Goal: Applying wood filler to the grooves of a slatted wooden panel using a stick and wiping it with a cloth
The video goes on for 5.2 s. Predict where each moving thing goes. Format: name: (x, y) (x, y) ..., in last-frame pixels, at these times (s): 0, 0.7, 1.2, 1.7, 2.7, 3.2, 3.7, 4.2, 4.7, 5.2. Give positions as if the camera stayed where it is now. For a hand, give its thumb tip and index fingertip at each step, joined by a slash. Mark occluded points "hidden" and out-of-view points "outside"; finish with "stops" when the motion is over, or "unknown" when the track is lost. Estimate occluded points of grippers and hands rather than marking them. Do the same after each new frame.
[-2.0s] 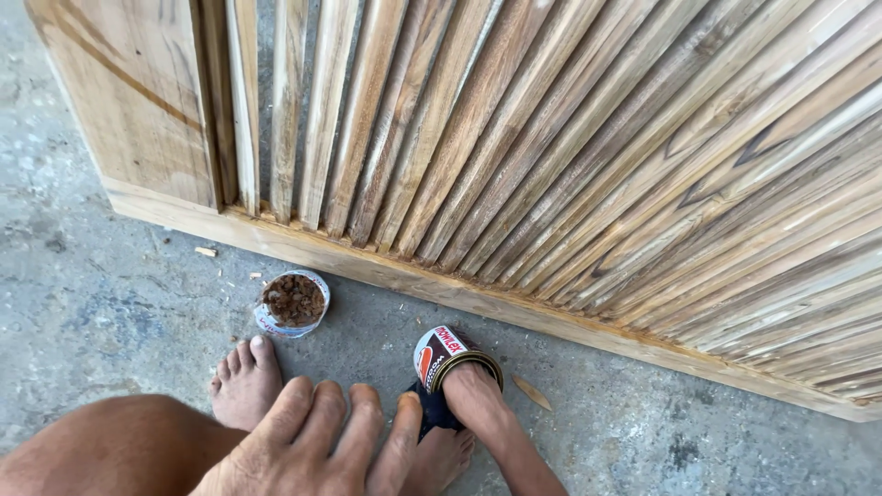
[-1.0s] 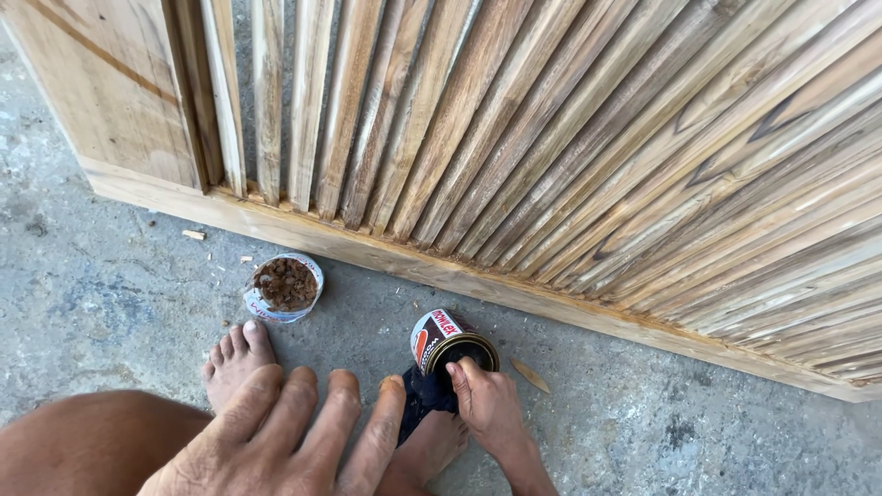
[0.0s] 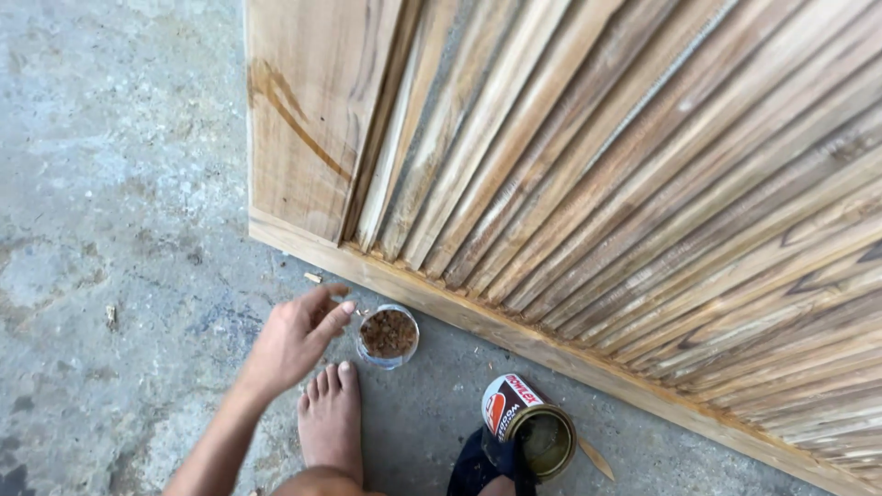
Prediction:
dark navy cloth rag: (489, 462) (447, 450) hidden hidden (438, 296) (493, 405) (384, 285) (397, 295) (506, 447) (490, 443)
left hand: (348, 307)/(346, 291) (270, 281)/(269, 279) (289, 308)/(286, 307) (328, 312)/(323, 308) (275, 291)/(271, 286) (276, 287)/(273, 280) (273, 291)/(269, 286) (273, 289)/(268, 283) (285, 280)/(280, 275) (280, 281)/(277, 277)
right hand: (323, 392)/(338, 399) (421, 279)/(429, 264) unknown

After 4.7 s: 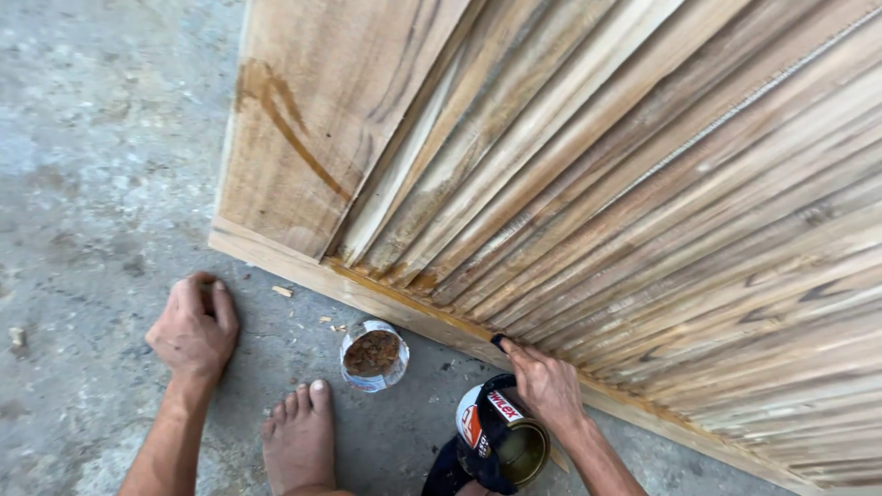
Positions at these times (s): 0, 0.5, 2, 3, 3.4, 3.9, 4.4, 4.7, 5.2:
dark navy cloth rag: (478, 434) (471, 437) (482, 447) (486, 432) (486, 429) (486, 437) (487, 426) (505, 403) (479, 410)
left hand: (214, 286)/(207, 280) (209, 287)/(203, 283) (203, 290)/(197, 286) (202, 290)/(196, 289) (197, 286)/(190, 284) stops
right hand: (517, 362)/(505, 344) (450, 312)/(448, 296) (464, 322)/(453, 293) (478, 329)/(468, 300) (516, 330)/(498, 314) (486, 337)/(488, 304) (517, 329)/(492, 308) (554, 334)/(546, 310) (503, 328)/(512, 307)

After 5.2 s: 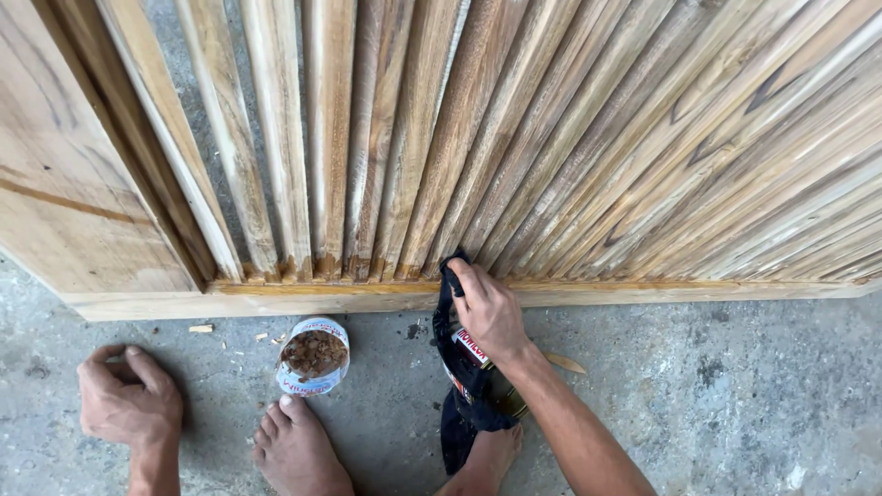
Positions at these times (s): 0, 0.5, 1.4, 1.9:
right hand: (462, 283)/(460, 260) (459, 293)/(453, 270) (486, 299)/(475, 275) (514, 310)/(484, 299)

